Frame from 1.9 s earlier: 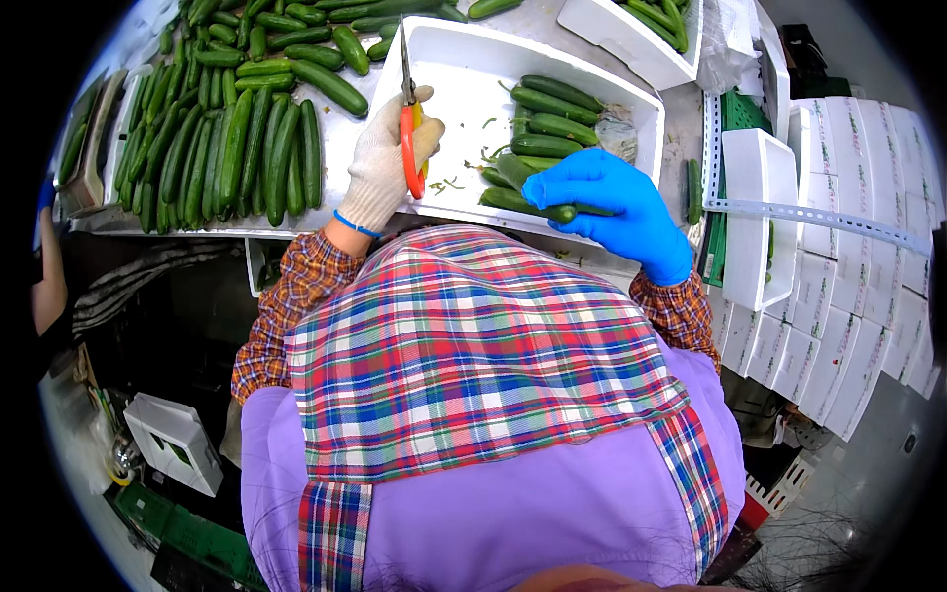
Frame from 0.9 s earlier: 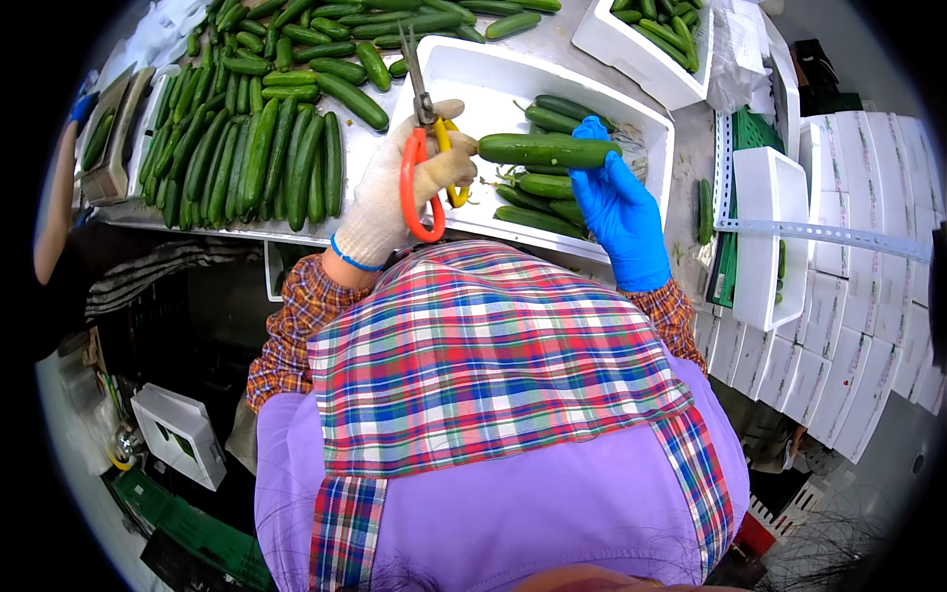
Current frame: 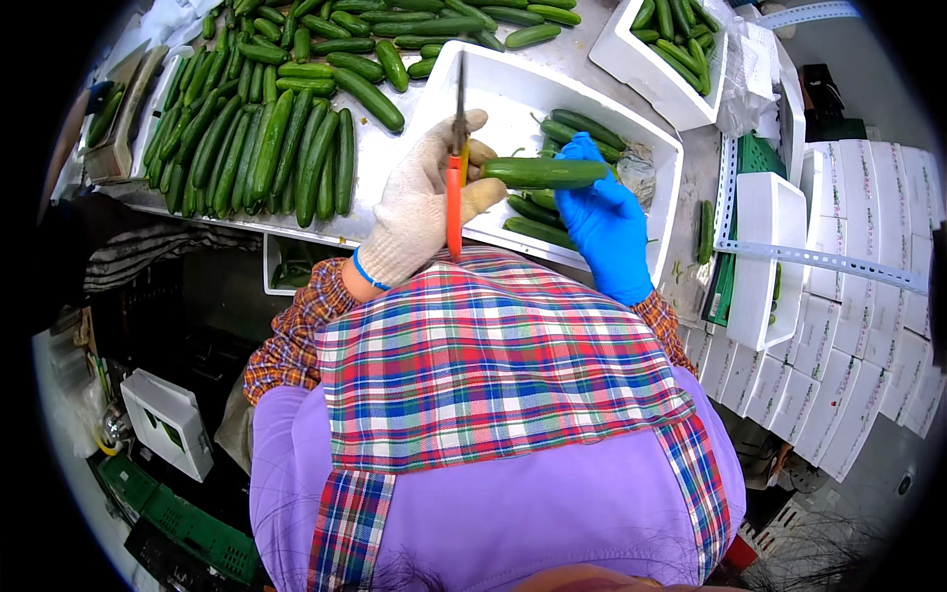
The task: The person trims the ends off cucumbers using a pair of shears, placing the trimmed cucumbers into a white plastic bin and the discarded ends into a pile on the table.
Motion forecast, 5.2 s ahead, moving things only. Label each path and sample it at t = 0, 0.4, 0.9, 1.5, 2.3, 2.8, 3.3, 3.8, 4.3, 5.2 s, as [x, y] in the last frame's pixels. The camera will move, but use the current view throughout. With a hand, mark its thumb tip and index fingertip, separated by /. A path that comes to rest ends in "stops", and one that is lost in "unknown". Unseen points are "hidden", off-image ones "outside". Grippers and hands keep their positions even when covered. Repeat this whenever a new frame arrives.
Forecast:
orange and yellow handled shears: [457, 160] [451, 159] [415, 184] [312, 338] [289, 305] [297, 268] [408, 377] [449, 406] [456, 432] [450, 411]
green cucumber: [543, 173] [510, 200] [462, 207] [322, 324] hidden hidden hidden hidden hidden [322, 300]
left hand: [498, 192]/[481, 120] [486, 199]/[478, 118] [436, 227]/[414, 152] [316, 326]/[314, 330] [298, 296]/[291, 297] [311, 264]/[295, 257] [413, 374]/[406, 371] [451, 399]/[454, 394] [452, 411]/[456, 406] [452, 408]/[455, 404]
right hand: [602, 184]/[578, 143] [522, 238]/[504, 195] [485, 229]/[464, 182] [502, 188]/[491, 169] [530, 187]/[518, 166] [545, 201]/[536, 176] [457, 306]/[430, 302] [444, 299]/[443, 299] [426, 245]/[428, 240] [366, 299]/[373, 301]

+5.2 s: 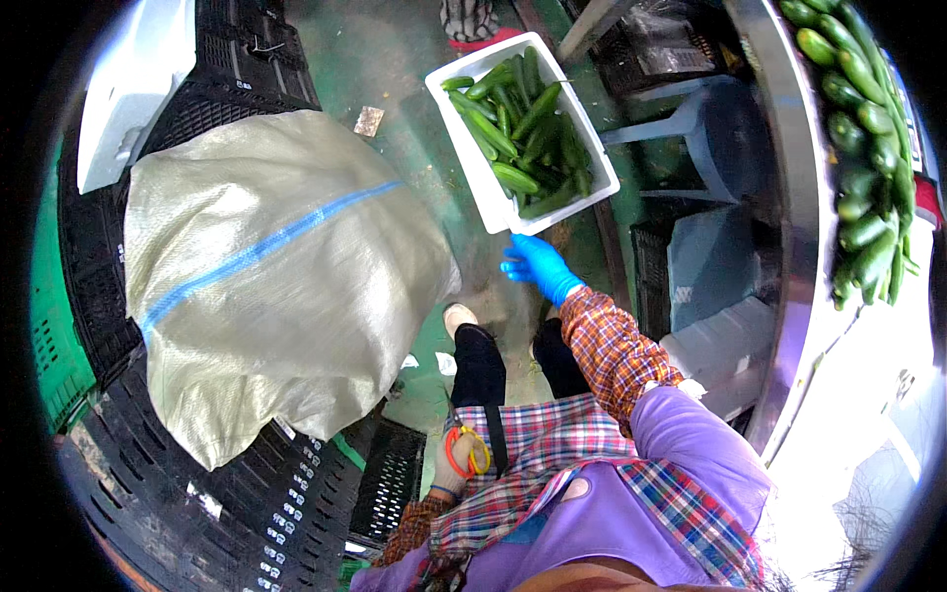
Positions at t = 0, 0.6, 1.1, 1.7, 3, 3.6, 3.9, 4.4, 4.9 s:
orange and yellow handled shears: [463, 438] [479, 381] [818, 394] [873, 380] [846, 364] [884, 395] [898, 414] [513, 250] [490, 167]
dark green cucumber: [836, 414] [836, 414] [836, 414] [841, 406] [826, 400] [866, 458] [876, 441] [552, 228] hidden
left hand: [471, 439]/[476, 437] [497, 395]/[496, 373] [805, 427]/[828, 374] [862, 408]/[865, 378] [838, 389]/[841, 359] [869, 433]/[883, 384] [887, 461]/[882, 409] [556, 268]/[535, 219] [508, 160]/[500, 162]
right hand: [516, 238]/[508, 243] [663, 444]/[650, 404] [815, 484]/[831, 466] [840, 411]/[848, 398] [822, 407]/[830, 392] [864, 472]/[879, 453] [894, 446]/[893, 412] [877, 424]/[875, 390] [873, 426]/[867, 395]

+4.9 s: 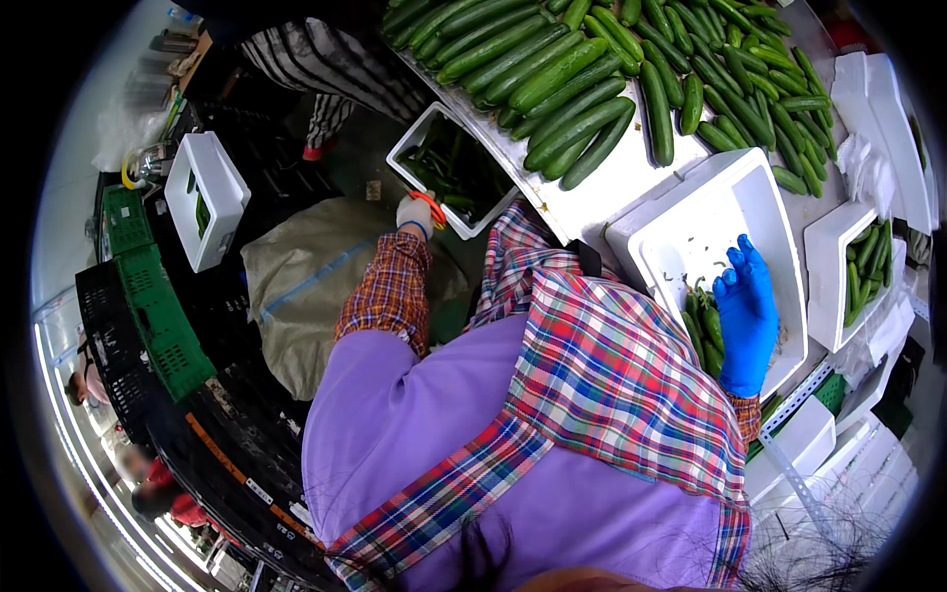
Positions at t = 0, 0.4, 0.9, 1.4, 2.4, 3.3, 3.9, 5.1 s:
orange and yellow handled shears: [422, 201] [447, 224] [578, 194] [717, 238] [712, 245] [725, 258] [700, 233] [700, 231]
plump light green cucumber: [719, 332] [719, 332] [719, 332] [719, 332] [769, 338] [757, 319] [800, 354] hidden
left hand: [429, 194]/[427, 196] [457, 233]/[451, 218] [597, 226]/[613, 188] [720, 269]/[724, 242] [724, 271]/[718, 253] [721, 309]/[739, 251] [698, 270]/[714, 226] [702, 266]/[712, 229]
right hand: [757, 270]/[742, 242] [751, 291]/[742, 266] [735, 322]/[743, 303] [753, 336]/[759, 322] [785, 353]/[786, 310] [748, 330]/[759, 282] [794, 366]/[804, 339] [735, 304]/[756, 286]

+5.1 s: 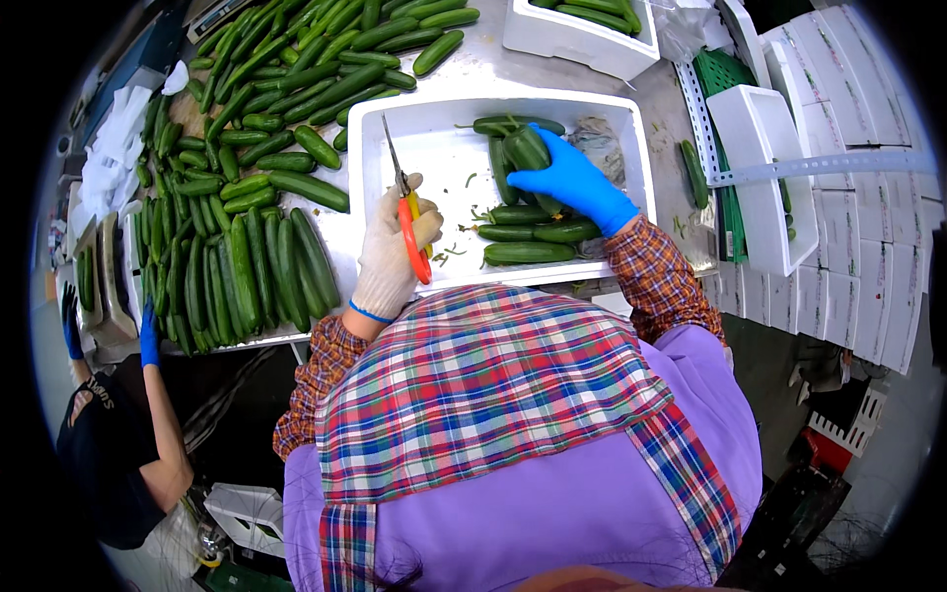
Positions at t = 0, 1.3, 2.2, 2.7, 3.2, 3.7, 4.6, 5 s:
orange and yellow handled shears: [407, 203] [477, 191] [430, 199] [431, 206] [437, 218] [442, 230] [447, 221] [413, 200]
pair of green cucumbers: [533, 163] [531, 159] [530, 168] [538, 188] [541, 186] [532, 192] [518, 197] [477, 183]
left hand: [436, 219]/[419, 181] [493, 221]/[476, 175] [439, 213]/[430, 167] [429, 231]/[428, 181] [424, 239]/[426, 191] [429, 249]/[435, 204] [486, 259]/[455, 192] [448, 225]/[433, 183]
right hand: [521, 175]/[528, 132] [534, 154]/[517, 121] [553, 146]/[502, 133] [526, 222]/[513, 149] [536, 223]/[521, 142] [523, 224]/[513, 142] [506, 217]/[498, 163] [525, 144]/[479, 143]

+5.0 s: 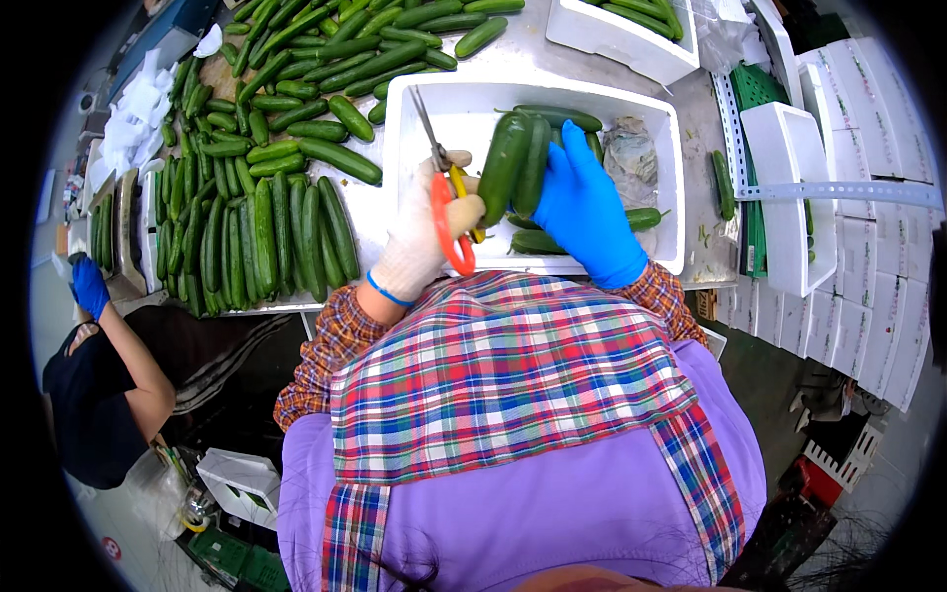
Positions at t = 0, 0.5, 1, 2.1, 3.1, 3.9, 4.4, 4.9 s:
orange and yellow handled shears: [447, 178] [445, 177] [446, 182] [442, 177] [412, 181] [420, 179] [423, 156] [442, 167]
pair of green cucumbers: [515, 167] [512, 177] [505, 184] [484, 174] hidden hidden hidden hidden
long green cucumber with stem: [559, 117] [559, 117] [559, 117] [559, 117] [559, 117] [535, 132] [522, 147] [537, 157]
left hand: [481, 206]/[468, 163] [466, 202]/[470, 163] [461, 201]/[480, 185] [447, 203]/[448, 154] [439, 198]/[423, 152] [443, 199]/[428, 155] [460, 169]/[433, 138] [475, 187]/[457, 151]
right hand: [565, 134]/[519, 128] [549, 150]/[514, 141] [522, 156]/[486, 150] [492, 148]/[460, 146] [596, 57]/[572, 51] [542, 151]/[540, 118] [515, 170]/[503, 137] [542, 163]/[515, 130]

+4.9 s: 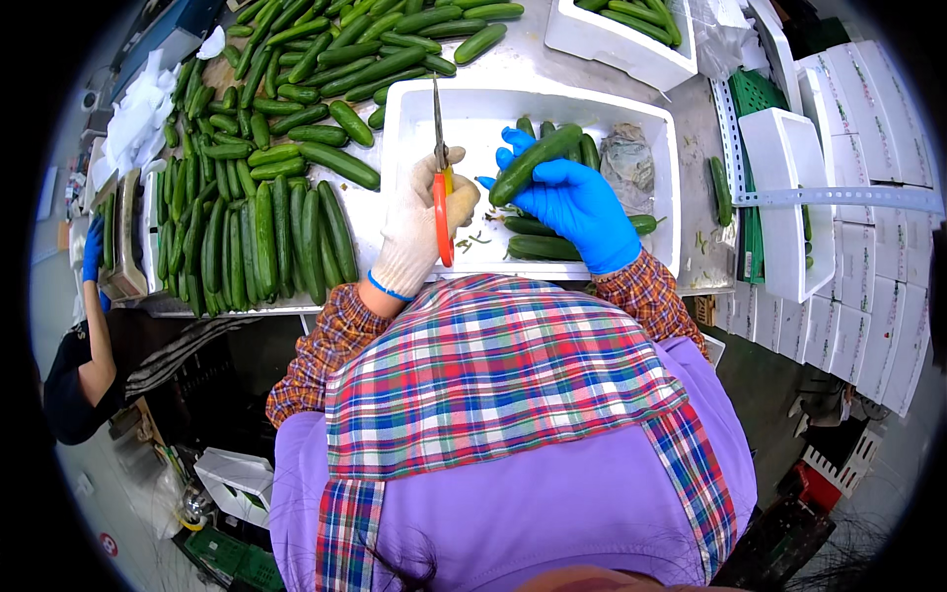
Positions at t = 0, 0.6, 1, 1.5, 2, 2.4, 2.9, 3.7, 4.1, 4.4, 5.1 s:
orange and yellow handled shears: [442, 173] [454, 182] [452, 181] [456, 193] [470, 200] [475, 208] [444, 188] stops
long green cucumber with stem: [536, 164] [539, 164] [524, 182] [534, 186] [551, 178] [554, 177] [494, 111] hidden hidden hidden hidden
green cucumber with dried blossom: [590, 154] [590, 154] [590, 154] [590, 154] [590, 154] [590, 154] [592, 162] [594, 172] [567, 167] [570, 161] [569, 169]
left hand: [475, 193]/[457, 157] [477, 205]/[459, 165] [475, 204]/[470, 164] [469, 213]/[463, 173] [467, 218]/[471, 173] [479, 224]/[475, 192] [462, 200]/[455, 165] [460, 205]/[451, 167] stops
right hand: [541, 170]/[515, 137] [532, 167]/[523, 143] [532, 175]/[508, 164] [535, 185]/[514, 162] [541, 211]/[539, 168] [549, 207]/[548, 161] [497, 98]/[469, 101] [582, 142]/[587, 145] [556, 169]/[554, 146] [563, 178]/[550, 145] [613, 149]/[569, 123]

